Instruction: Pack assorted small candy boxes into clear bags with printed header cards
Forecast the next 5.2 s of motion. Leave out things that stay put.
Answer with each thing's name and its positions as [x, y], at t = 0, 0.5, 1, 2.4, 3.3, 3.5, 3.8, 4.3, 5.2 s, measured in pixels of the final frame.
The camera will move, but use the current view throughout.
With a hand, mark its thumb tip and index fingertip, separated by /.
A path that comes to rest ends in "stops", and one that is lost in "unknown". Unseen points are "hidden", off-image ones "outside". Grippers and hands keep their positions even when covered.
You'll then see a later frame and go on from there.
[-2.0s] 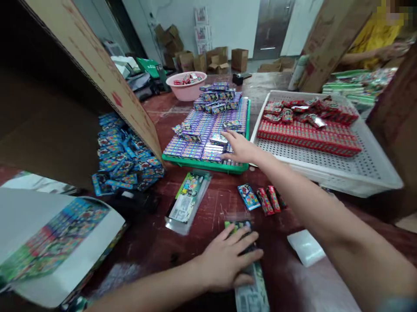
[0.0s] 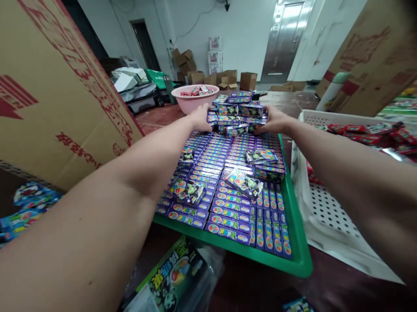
bunch of purple candy boxes: [223, 115] [229, 128] outside hidden outside outside outside [250, 283] [246, 293]
bunch of purple candy boxes: [253, 114] [320, 145] outside hidden outside outside outside outside outside
left hand: [211, 133]/[210, 112] [223, 159]/[217, 113] outside/[256, 300] unknown
right hand: [254, 134]/[259, 113] [333, 182]/[325, 127] outside unknown

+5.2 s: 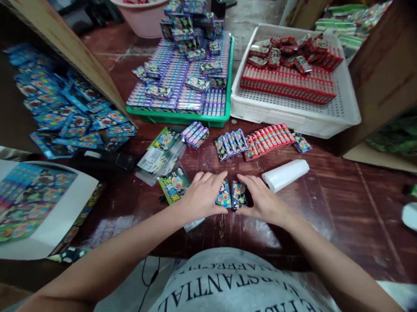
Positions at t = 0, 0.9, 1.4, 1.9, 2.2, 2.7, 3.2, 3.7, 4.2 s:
clear bag with green header card: [180, 195] [181, 227] [182, 207] [185, 205] [191, 202] [200, 204] [207, 202] [212, 202] [231, 189]
blue candy box: [223, 194] [221, 191] [221, 191] [227, 189] [230, 201] [233, 196] [236, 203] hidden hidden
purple candy box: [239, 195] [245, 201] [240, 201] [238, 193] [244, 204] [247, 199] [251, 195] [250, 202] hidden
left hand: [226, 212]/[228, 173] [188, 246]/[198, 209] [195, 198]/[190, 194] [196, 220]/[195, 189] [208, 220]/[209, 183] [213, 223]/[217, 186] [220, 222]/[224, 189] [228, 221]/[233, 188] [244, 201]/[251, 175]
right hand: [239, 212]/[237, 176] [242, 193]/[249, 175] [232, 219]/[229, 175] [225, 200]/[224, 173] [236, 214]/[227, 192] [237, 209]/[233, 183] [247, 227]/[242, 184] [253, 216]/[243, 190] [281, 202]/[277, 176]

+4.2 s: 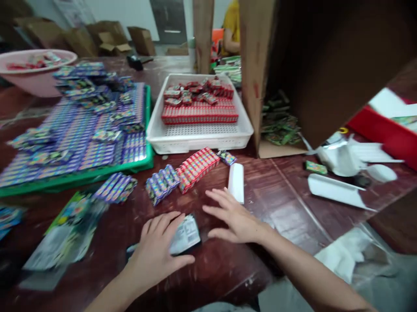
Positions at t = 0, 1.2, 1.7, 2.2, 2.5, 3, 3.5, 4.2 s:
clear bag with green header card: [171, 240] [166, 248] [166, 248] [166, 248] [166, 248] [166, 248] [170, 253] [172, 258]
red candy box: hidden [177, 185] [230, 240] [245, 243] [238, 244] [243, 243] [226, 258] hidden
green candy box: hidden [258, 232] [261, 232] [258, 241] [258, 236] [258, 245] [243, 258] [212, 252]
left hand: [186, 249]/[185, 216] [179, 194]/[179, 175] [226, 222]/[237, 227] [249, 257]/[244, 217] [249, 251]/[235, 220] [229, 242]/[226, 216] [178, 272]/[188, 227] [189, 276]/[196, 233]
right hand: [212, 236]/[205, 209] [255, 247]/[250, 223] [270, 234]/[264, 221] [262, 265]/[259, 231] [257, 251]/[253, 216] [252, 265]/[253, 222] [236, 281]/[221, 242] [222, 273]/[206, 236]

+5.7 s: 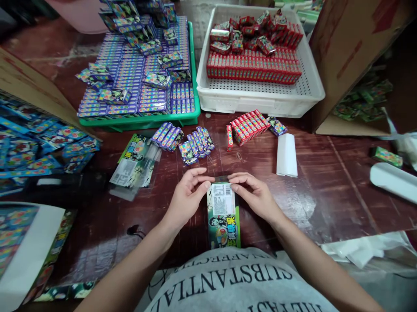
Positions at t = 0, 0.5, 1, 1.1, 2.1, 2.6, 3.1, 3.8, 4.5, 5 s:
clear bag with green header card: [223, 214] [220, 219] [222, 213] [223, 213] [223, 225] stops
curled white sticker sheet: [287, 154] [287, 154] [291, 153] [289, 156] [252, 161] [226, 188] [220, 189] [231, 192] [228, 196] [238, 192]
left hand: [211, 182]/[210, 174] [214, 185]/[215, 187] [214, 185]/[214, 183] [214, 186]/[214, 182] [231, 165]/[218, 155] [227, 176]/[232, 174] [220, 168]/[222, 174] [219, 185]/[217, 173] [218, 182]/[217, 179] [225, 176]/[223, 178]
right hand: [234, 187]/[230, 181] [229, 184]/[229, 186] [268, 167]/[286, 153] [281, 166]/[294, 155] [265, 168]/[270, 166] [242, 188]/[246, 153] [236, 193]/[228, 170] [241, 181]/[244, 181] [249, 178]/[250, 180] [265, 174]/[263, 174]

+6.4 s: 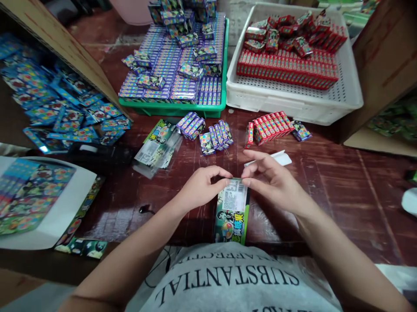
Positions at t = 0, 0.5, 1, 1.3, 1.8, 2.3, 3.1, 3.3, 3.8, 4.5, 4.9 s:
clear bag with green header card: [232, 211] [231, 213] [222, 164] [234, 206] [242, 216] [245, 216] [247, 219] [246, 219] [165, 196] [111, 200] [96, 212]
left hand: [229, 181]/[233, 181] [232, 184]/[232, 182] [195, 180]/[178, 155] [226, 200]/[223, 178] [231, 186]/[233, 184] [241, 183]/[240, 182] [246, 193]/[247, 190] [246, 191]/[247, 187] [165, 204]/[164, 178] [120, 198]/[117, 183] [103, 188]/[94, 202]
right hand: [246, 181]/[244, 154] [238, 183]/[232, 155] [258, 183]/[280, 158] [250, 190]/[274, 156] [256, 190]/[264, 164] [257, 185]/[272, 151] [257, 197]/[258, 193] [256, 193]/[256, 186] [181, 172]/[183, 161] [167, 183]/[164, 169] [141, 185]/[144, 164]

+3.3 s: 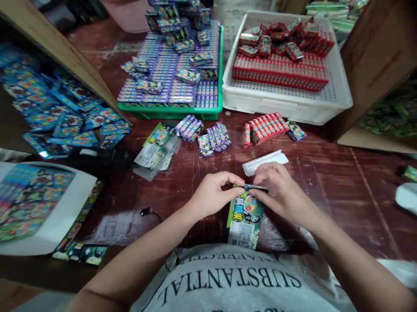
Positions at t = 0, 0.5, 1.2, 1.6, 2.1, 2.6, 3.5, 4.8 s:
clear bag with green header card: [246, 218] [165, 197] [112, 202] [97, 214] [101, 211] stops
clear bag with green header card: [154, 146] [154, 146] [154, 146] [155, 153] [175, 195] [229, 198] [215, 198] [223, 192]
left hand: [245, 190]/[246, 186] [166, 204]/[165, 179] [122, 200]/[119, 186] [105, 191]/[96, 205] [172, 177]/[168, 158] [232, 191]/[242, 177] [220, 196]/[220, 188] [130, 132]/[121, 126]
right hand: [254, 192]/[254, 185] [182, 172]/[183, 162] [168, 185]/[165, 171] [142, 187]/[145, 167] [184, 256]/[177, 229] [241, 177]/[240, 166] [229, 178]/[225, 175] unknown

